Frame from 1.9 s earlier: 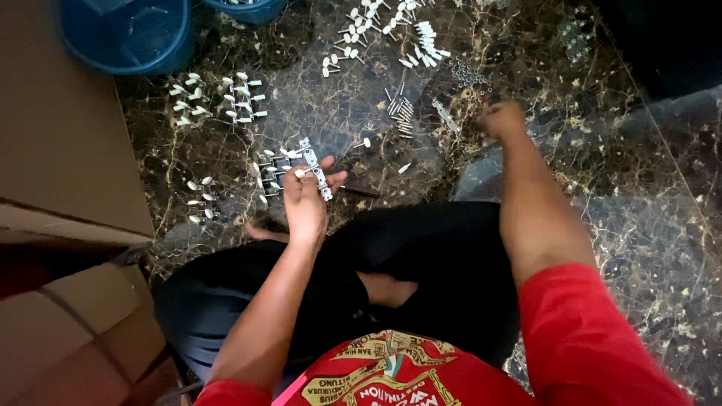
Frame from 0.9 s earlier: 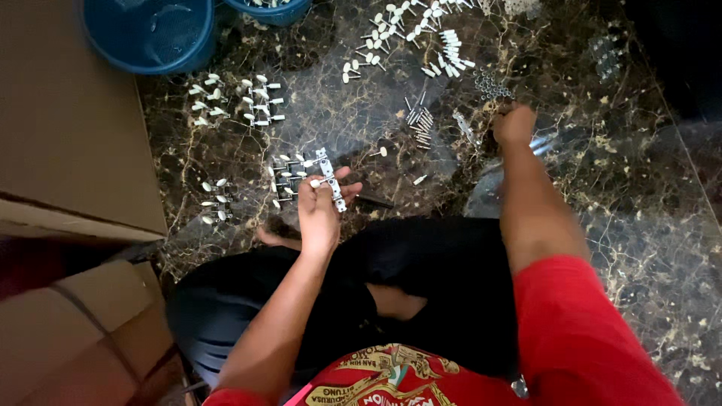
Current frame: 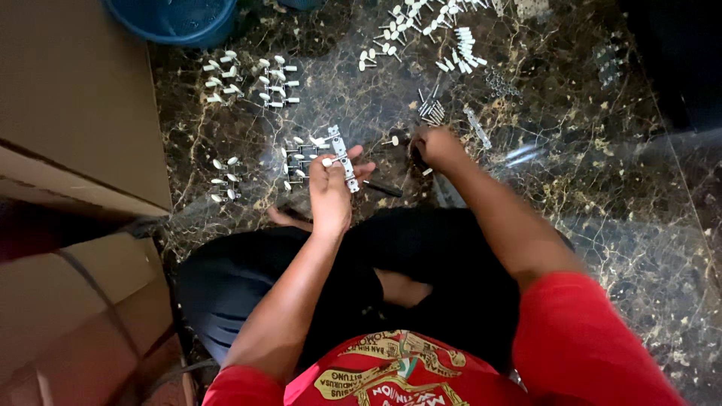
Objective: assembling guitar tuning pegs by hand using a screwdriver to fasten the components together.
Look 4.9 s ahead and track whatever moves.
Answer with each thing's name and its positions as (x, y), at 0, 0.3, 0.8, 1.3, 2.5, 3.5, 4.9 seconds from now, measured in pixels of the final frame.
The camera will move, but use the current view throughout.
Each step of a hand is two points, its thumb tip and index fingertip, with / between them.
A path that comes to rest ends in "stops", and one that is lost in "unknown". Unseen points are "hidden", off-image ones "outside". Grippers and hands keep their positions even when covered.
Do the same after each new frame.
right hand: (419, 142)/(419, 143) (406, 143)/(407, 141) (407, 142)/(406, 142) (416, 130)/(417, 129) (461, 105)/(460, 100) (407, 136)/(406, 137) (376, 194)/(375, 183)

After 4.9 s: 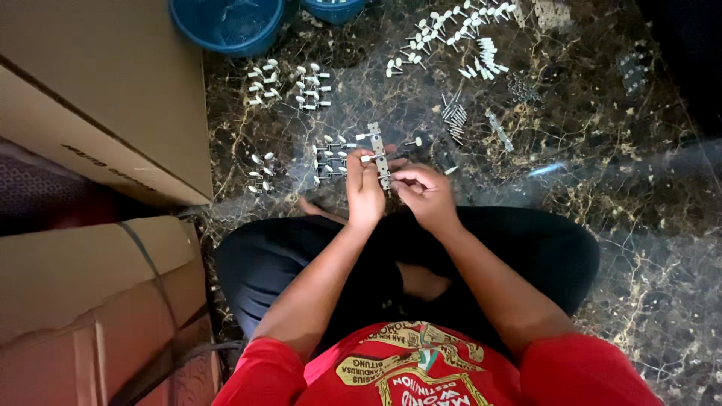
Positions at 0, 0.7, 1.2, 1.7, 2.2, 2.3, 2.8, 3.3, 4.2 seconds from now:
left hand: (361, 165)/(363, 157) (372, 165)/(376, 155) (371, 168)/(372, 160) (375, 168)/(376, 159) (373, 163)/(372, 154) (376, 161)/(375, 154) (381, 159)/(375, 152) (378, 156)/(369, 150) (372, 156)/(372, 150)
right hand: (396, 184)/(396, 173) (390, 182)/(388, 176) (390, 182)/(392, 178) (389, 179)/(395, 173) (391, 182)/(392, 175) (387, 180)/(389, 174) (396, 178)/(396, 176) (468, 110)/(466, 101) (439, 139)/(444, 141)

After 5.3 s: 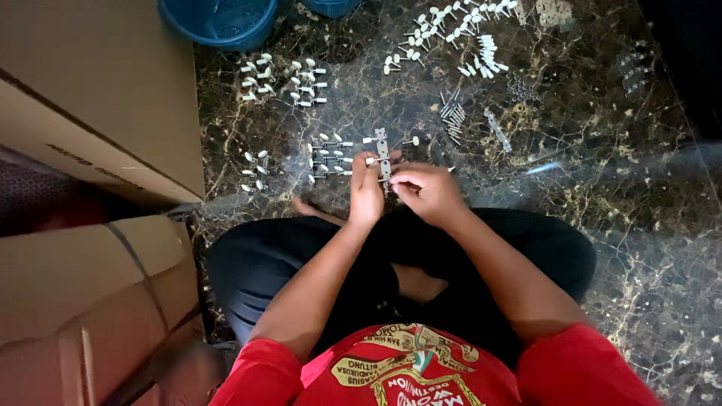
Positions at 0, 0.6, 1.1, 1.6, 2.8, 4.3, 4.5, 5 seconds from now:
black-handled screwdriver: hidden hidden hidden hidden (435, 205) (411, 215) (411, 215) (402, 219)
left hand: (374, 162)/(379, 157) (370, 163)/(375, 157) (374, 158)/(380, 153) (374, 161)/(379, 155) (359, 158)/(365, 155) (362, 163)/(368, 165) (371, 166)/(383, 166) (370, 167)/(379, 168)
right hand: (394, 185)/(391, 181) (393, 179)/(388, 179) (395, 181)/(388, 182) (404, 179)/(396, 177) (448, 213)/(444, 195) (421, 223)/(417, 204) (419, 221)/(417, 205) (410, 222)/(411, 210)

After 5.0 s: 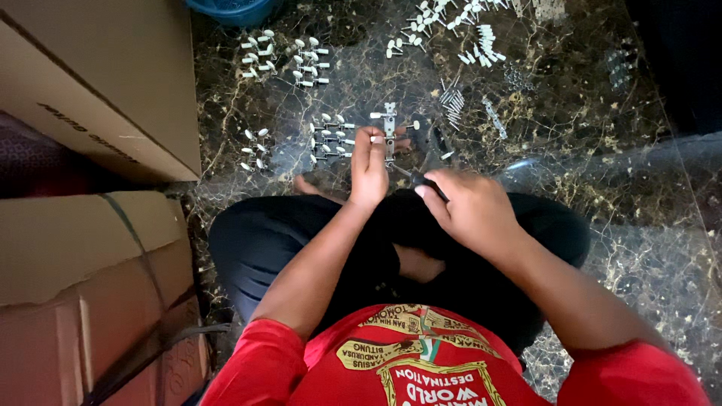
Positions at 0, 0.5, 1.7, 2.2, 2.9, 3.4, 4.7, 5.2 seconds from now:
metal tuning plate with white pegs: (388, 135) (384, 138) (384, 131) (386, 145) (388, 152) (382, 149) (389, 149) (387, 145)
black-handled screwdriver: (422, 183) (416, 178) hidden hidden (409, 177) hidden (407, 179) (408, 177)
left hand: (383, 138)/(391, 140) (385, 136)/(396, 139) (370, 135)/(380, 136) (371, 145)/(381, 147) (376, 148)/(386, 154) (371, 147)/(381, 151) (368, 144)/(380, 149) (361, 140)/(370, 144)
right hand: (423, 191)/(424, 180) (415, 182)/(421, 146) (404, 167)/(399, 151) (405, 174)/(408, 164) (415, 181)/(442, 191) (421, 189)/(425, 175) (416, 181)/(421, 172) (405, 182)/(416, 162)

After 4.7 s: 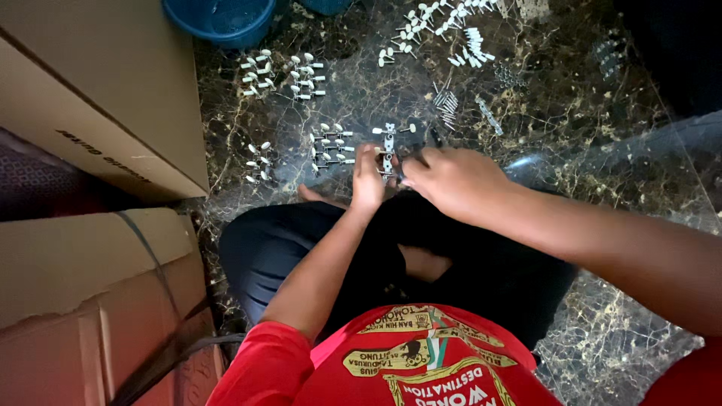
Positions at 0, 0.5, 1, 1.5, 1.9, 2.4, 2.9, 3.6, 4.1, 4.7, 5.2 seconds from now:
metal tuning plate with white pegs: (387, 152) (386, 149) (384, 147) (376, 146) (383, 149) (391, 148) (205, 119) (240, 158) stops
black-handled screwdriver: (404, 177) (405, 174) (398, 171) (401, 174) (405, 175) (409, 175) (456, 181) (400, 190) (425, 177) (382, 176) (387, 168)
left hand: (366, 149)/(378, 153) (360, 147)/(369, 149) (361, 152)/(371, 152) (362, 149)/(373, 148) (365, 149)/(377, 149) (378, 149)/(383, 149) (204, 133)/(203, 129) (226, 159)/(222, 150) (295, 196)/(302, 187) (420, 205)/(410, 210) (424, 198)/(412, 202)
right hand: (412, 178)/(417, 169) (402, 179)/(411, 160) (404, 174)/(415, 164) (415, 173)/(427, 167) (407, 184)/(412, 184) (421, 188)/(432, 184) (466, 187)/(466, 174) (406, 190)/(404, 185) (420, 175)/(417, 165) (399, 176)/(403, 179) (404, 167)/(410, 159)

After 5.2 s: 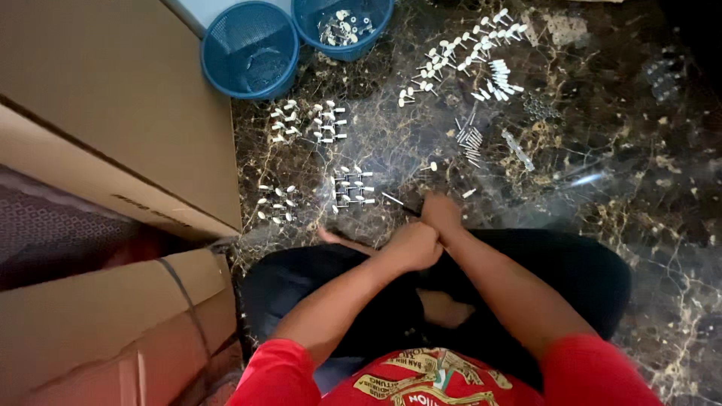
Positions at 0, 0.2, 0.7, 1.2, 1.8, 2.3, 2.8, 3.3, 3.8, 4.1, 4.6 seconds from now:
left hand: (439, 245)/(429, 246) (425, 246)/(417, 249) (378, 281)/(374, 263) (430, 292)/(404, 282) (379, 305)/(366, 303) (412, 252)/(399, 241) (446, 252)/(434, 247) (455, 262)/(433, 262) (455, 259)/(432, 262) (448, 262)/(434, 252) (454, 262)/(432, 263)
right hand: (422, 210)/(428, 200) (425, 215)/(434, 224) (409, 250)/(423, 254) (456, 306)/(479, 308) (417, 307)/(436, 311) (476, 178)/(483, 193) (522, 111)/(524, 126) (539, 36)/(551, 31) (541, 47)/(534, 58) (536, 49)/(539, 29) (538, 60)/(532, 64)

